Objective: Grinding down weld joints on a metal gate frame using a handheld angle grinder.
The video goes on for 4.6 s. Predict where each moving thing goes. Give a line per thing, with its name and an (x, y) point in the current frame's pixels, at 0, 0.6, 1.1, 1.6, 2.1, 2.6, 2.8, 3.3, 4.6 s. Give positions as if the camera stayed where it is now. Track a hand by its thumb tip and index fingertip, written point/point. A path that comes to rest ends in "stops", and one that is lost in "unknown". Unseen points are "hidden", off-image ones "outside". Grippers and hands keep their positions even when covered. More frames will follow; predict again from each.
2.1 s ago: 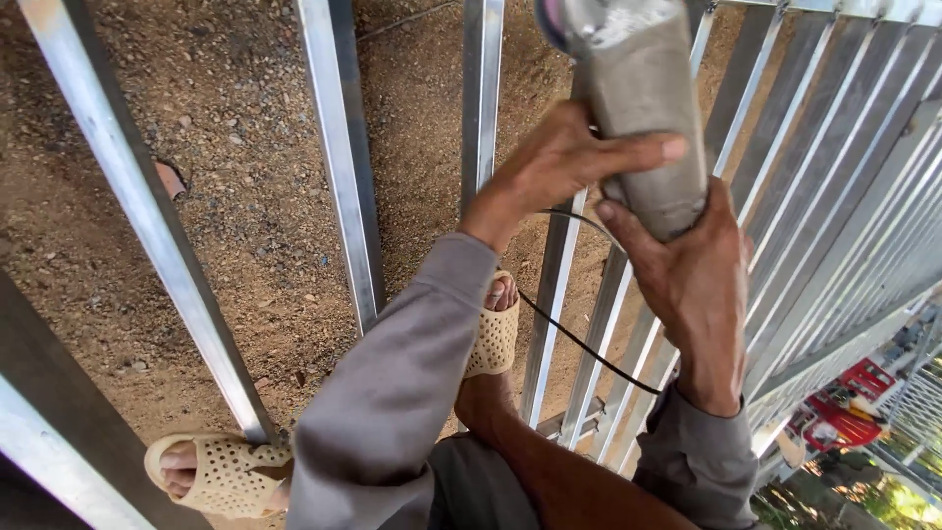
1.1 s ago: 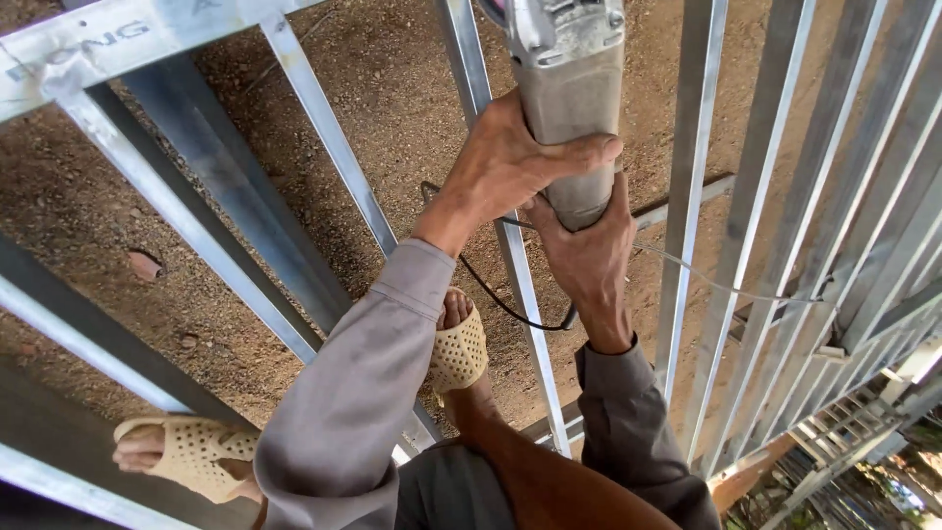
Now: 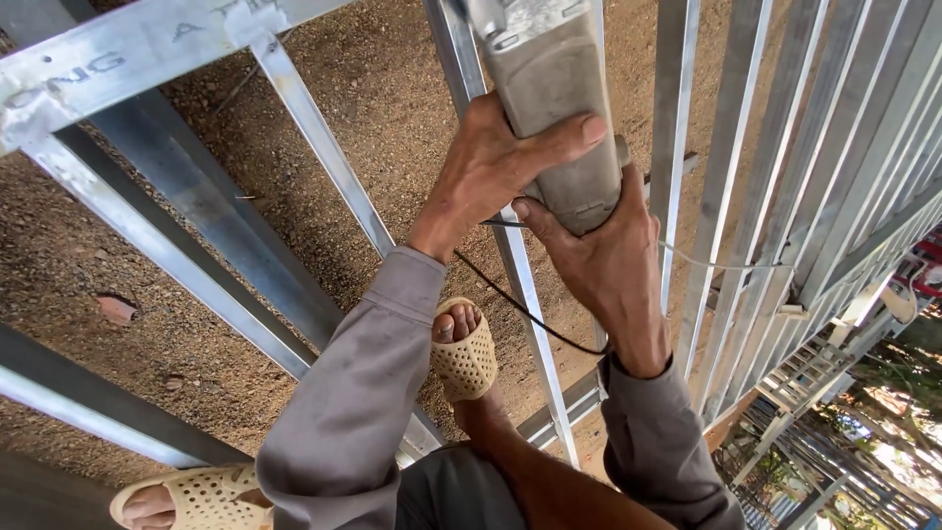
grey corded angle grinder: (552, 85) (558, 89) (556, 96) (560, 93) (557, 93) (558, 88) (559, 87) (557, 82) (573, 83)
left hand: (595, 138)/(587, 109) (597, 148)/(587, 116) (593, 155)/(585, 137) (595, 150)/(588, 137) (591, 149)/(591, 134) (592, 144)/(597, 119) (591, 143)/(596, 123) (590, 141)/(596, 117) (597, 145)/(609, 116)
right hand: (521, 211)/(594, 166) (526, 212)/(605, 167) (526, 219)/(606, 173) (531, 215)/(609, 190) (528, 219)/(608, 186) (528, 216)/(611, 185) (529, 217)/(611, 180) (527, 218)/(614, 170) (537, 211)/(622, 184)

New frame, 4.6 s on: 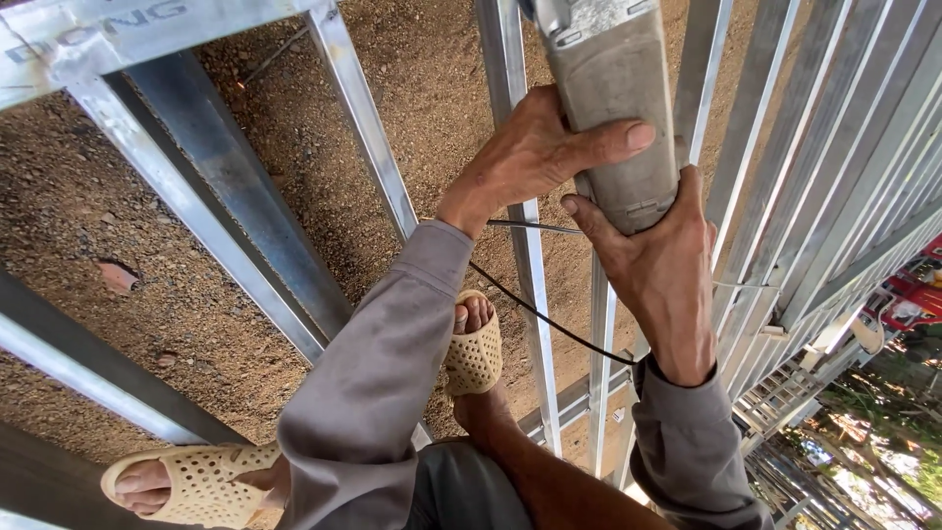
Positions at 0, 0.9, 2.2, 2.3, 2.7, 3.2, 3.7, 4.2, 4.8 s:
grey corded angle grinder: (614, 81) (603, 83) (579, 87) (524, 111) (490, 126) (491, 133) (485, 134) (481, 124) (468, 310)
left hand: (642, 139)/(643, 117) (633, 144)/(636, 119) (608, 165)/(590, 123) (567, 188)/(547, 114) (523, 200)/(505, 117) (512, 212)/(518, 139) (511, 210)/(512, 129) (506, 202)/(517, 123) (428, 476)/(489, 158)
right hand: (565, 205)/(646, 186) (566, 208)/(651, 168) (537, 214)/(614, 171) (510, 235)/(593, 179) (478, 251)/(568, 189) (483, 258)/(575, 216) (483, 261)/(576, 189) (481, 271)/(570, 190) (660, 312)/(662, 300)

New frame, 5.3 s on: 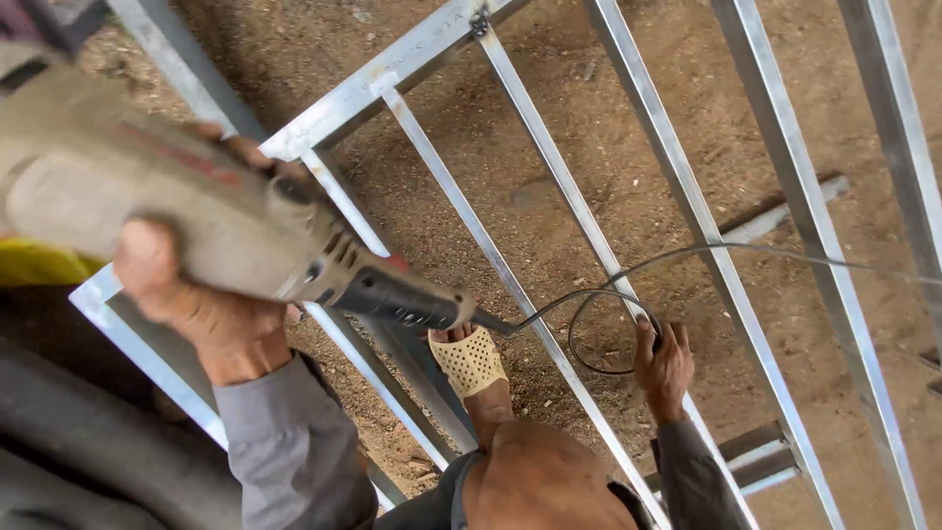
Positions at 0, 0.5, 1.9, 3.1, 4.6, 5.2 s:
grey corded angle grinder: (162, 199) outside outside (633, 54) (585, 63) (586, 54)
left hand: (151, 232)/(208, 131) outside (438, 25)/(445, 28) (696, 63)/(646, 64) (616, 88)/(602, 71) (620, 68)/(610, 63)
right hand: (645, 322)/(642, 323) (631, 325)/(626, 325) (859, 418)/(876, 422) (647, 163)/(673, 153) (602, 153)/(645, 122) (603, 145)/(644, 123)

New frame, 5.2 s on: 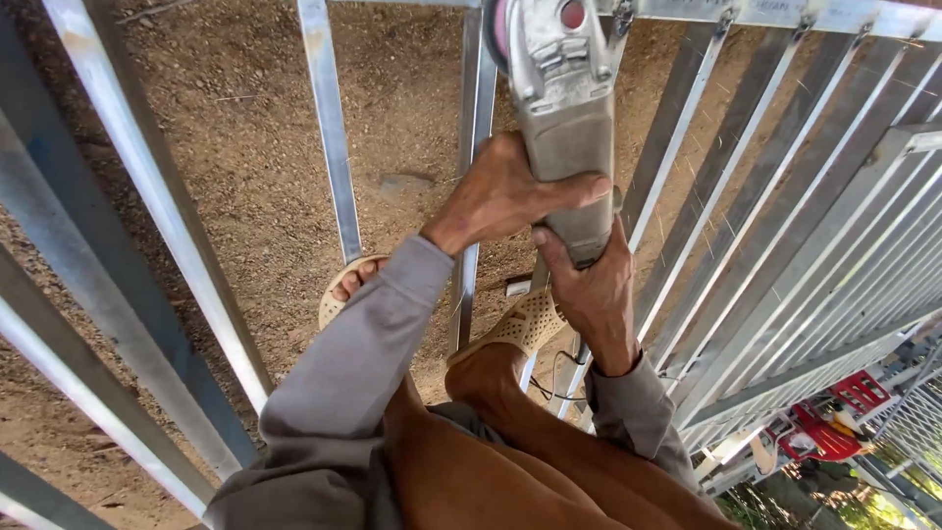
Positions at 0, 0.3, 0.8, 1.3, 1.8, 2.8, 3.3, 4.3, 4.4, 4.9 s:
grey corded angle grinder: (567, 125) (563, 124) (566, 126) (567, 128) (569, 128) (568, 117) (587, 102) (582, 108) (605, 104) (582, 111)
left hand: (600, 182)/(580, 149) (599, 188)/(579, 151) (599, 187)/(584, 153) (595, 187)/(580, 160) (598, 184)/(584, 162) (603, 181)/(591, 154) (623, 174)/(605, 148) (621, 175)/(605, 151) (644, 177)/(627, 154) (637, 168)/(614, 150)
right hand: (537, 231)/(567, 216) (535, 233)/(569, 217) (540, 232)/(574, 215) (539, 233)/(576, 215) (536, 237)/(579, 221) (535, 234)/(591, 219) (548, 221)/(594, 212) (555, 225)/(608, 211) (573, 223)/(619, 215) (555, 226)/(610, 222)

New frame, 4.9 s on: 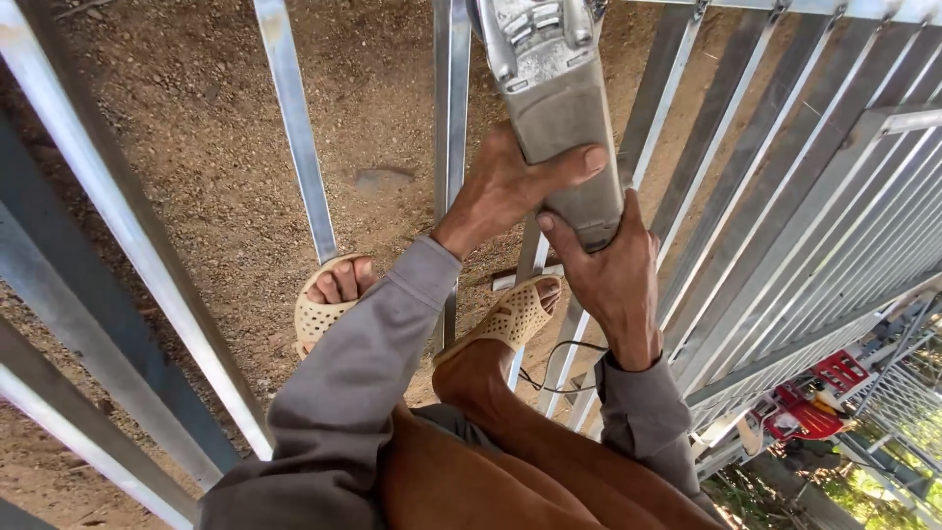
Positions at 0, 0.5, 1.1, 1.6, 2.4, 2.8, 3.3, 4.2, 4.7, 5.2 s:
grey corded angle grinder: (556, 99) (645, 96) (637, 117) (640, 104) (646, 114) (647, 122) (648, 117) (658, 107) stops
left hand: (613, 155)/(591, 138) (689, 159)/(662, 136) (667, 177)/(646, 153) (674, 157)/(647, 135) (672, 172)/(646, 164) (671, 182)/(650, 165) (671, 174)/(642, 171) (681, 164)/(655, 163) stops
right hand: (534, 218)/(590, 212) (609, 200)/(625, 219) (607, 213)/(627, 218) (618, 203)/(633, 201) (610, 213)/(623, 219) (608, 218)/(625, 224) (612, 212)/(631, 218) (614, 206)/(638, 214) stops

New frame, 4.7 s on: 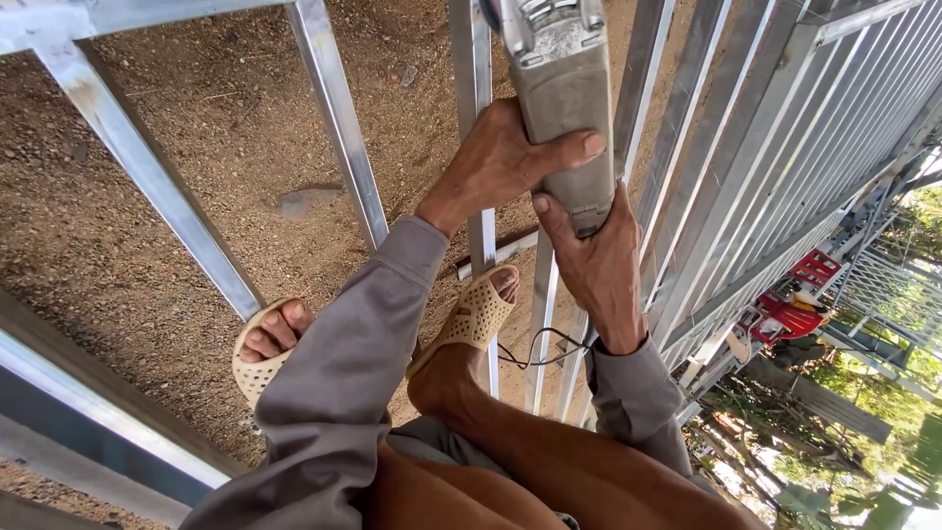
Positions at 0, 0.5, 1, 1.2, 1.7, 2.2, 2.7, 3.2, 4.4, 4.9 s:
left hand: (596, 146)/(575, 149) (596, 144)/(579, 146) (595, 145)/(580, 144) (597, 144)/(580, 143) (592, 146)/(583, 141) (591, 150)/(567, 155) (593, 149)/(568, 159) (591, 146)/(584, 144) (593, 141)/(594, 134) (597, 146)/(597, 136)

